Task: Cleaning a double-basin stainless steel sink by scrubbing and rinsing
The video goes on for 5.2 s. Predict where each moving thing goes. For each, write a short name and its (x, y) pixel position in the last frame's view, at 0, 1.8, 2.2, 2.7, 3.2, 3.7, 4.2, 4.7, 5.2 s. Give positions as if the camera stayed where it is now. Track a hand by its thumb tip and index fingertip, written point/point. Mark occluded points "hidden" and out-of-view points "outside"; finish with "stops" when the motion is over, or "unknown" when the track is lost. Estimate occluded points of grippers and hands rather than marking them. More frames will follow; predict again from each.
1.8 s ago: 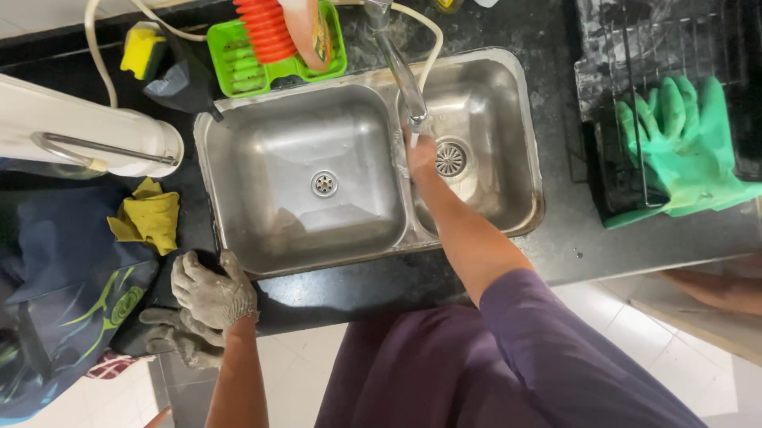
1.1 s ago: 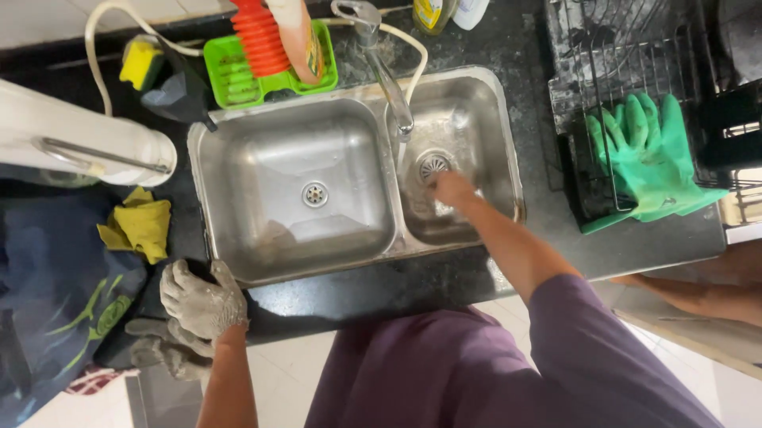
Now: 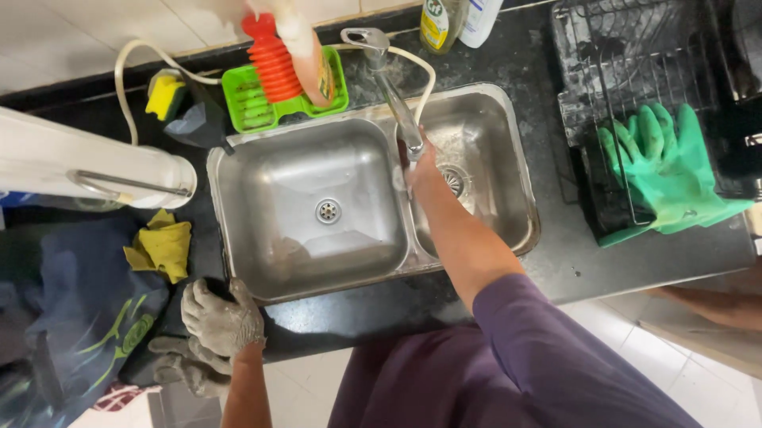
right hand: (420, 122)/(406, 132) (460, 147)/(465, 124) (455, 151)/(454, 163) (422, 134)/(411, 139) (498, 103)/(482, 95) (409, 162)/(404, 172) (455, 117)/(454, 116) (410, 183)/(409, 178) (448, 241)/(447, 243)

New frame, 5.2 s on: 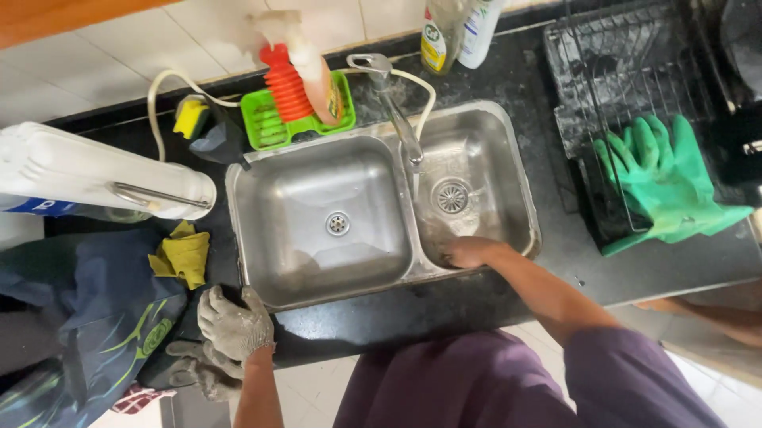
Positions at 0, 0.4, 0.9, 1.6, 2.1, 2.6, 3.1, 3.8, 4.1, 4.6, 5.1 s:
right hand: (456, 256)/(455, 258) (474, 241)/(481, 237) (475, 238)/(481, 235) (487, 236)/(494, 236) (487, 235)/(494, 236) (487, 235)/(494, 236) (487, 237)/(493, 236) (485, 234)/(493, 234) (487, 234)/(494, 234) (485, 236)/(490, 234) (491, 215)/(486, 217)

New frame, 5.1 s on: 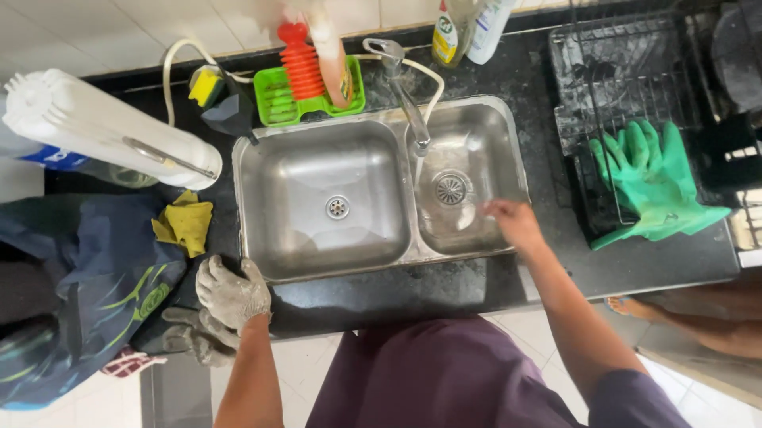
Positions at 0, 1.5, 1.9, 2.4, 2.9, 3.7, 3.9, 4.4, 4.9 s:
right hand: (490, 207)/(485, 209) (465, 202)/(475, 179) (463, 222)/(466, 204) (454, 242)/(459, 235) (456, 243)/(458, 237) (379, 202)/(384, 172) (377, 179)/(386, 148) (400, 199)/(412, 188) (400, 141)/(410, 157)

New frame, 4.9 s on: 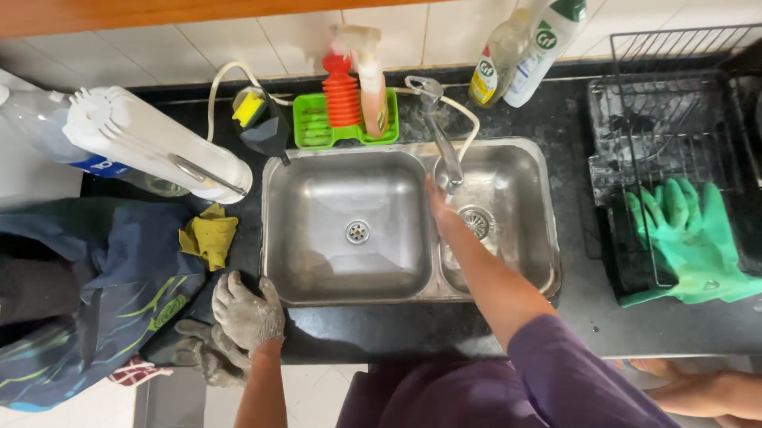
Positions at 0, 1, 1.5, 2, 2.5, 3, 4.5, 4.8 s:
right hand: (427, 175)/(435, 189) (441, 182)/(441, 150) (434, 206)/(434, 208) (451, 183)/(444, 181) (434, 284)/(452, 279) (448, 269)/(460, 270) (483, 191)/(482, 185) (469, 180)/(473, 170)

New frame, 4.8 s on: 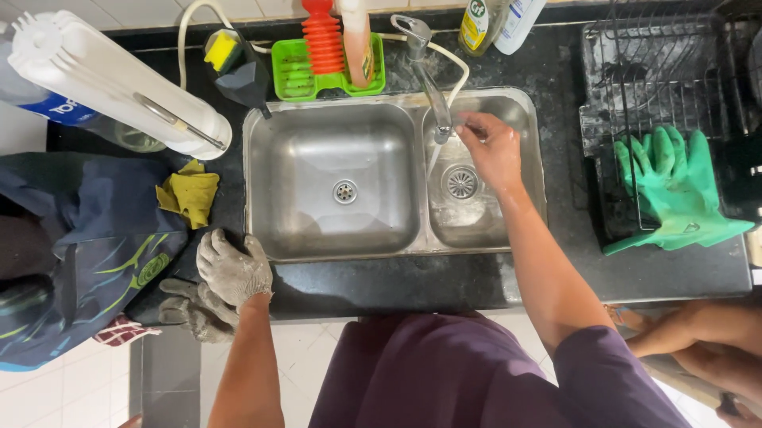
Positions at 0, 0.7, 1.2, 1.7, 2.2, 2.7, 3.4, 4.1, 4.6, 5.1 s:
chrome swivel faucet spout: (433, 96) (404, 97) (407, 90) (408, 96) stops
left hand: (244, 244)/(218, 233) (243, 243)/(216, 234) (245, 245)/(216, 235) (249, 245)/(217, 234) (247, 245)/(217, 235) (247, 242)/(214, 233) (235, 216)/(218, 199) (227, 212)/(213, 195) stops
right hand: (456, 130)/(460, 120) (404, 133)/(408, 125) (405, 143)/(419, 123) (398, 132)/(403, 111) (451, 205)/(456, 192) (472, 220)/(477, 218) (474, 212)/(480, 214) (353, 215)/(360, 219) (320, 215)/(322, 213) (364, 168)/(368, 171)

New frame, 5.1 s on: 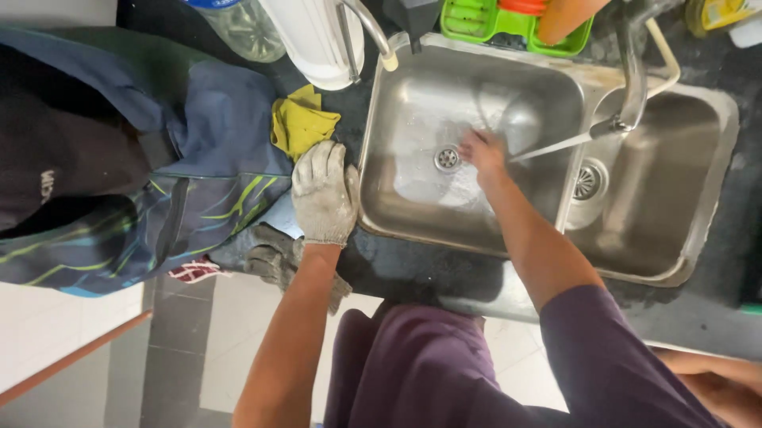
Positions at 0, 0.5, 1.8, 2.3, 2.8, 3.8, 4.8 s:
right hand: (467, 127)/(467, 131) (417, 98)/(409, 102) (425, 179)/(422, 174) (535, 118)/(530, 118) (411, 74)/(411, 61) (449, 155)/(446, 148) (529, 101)/(532, 97)

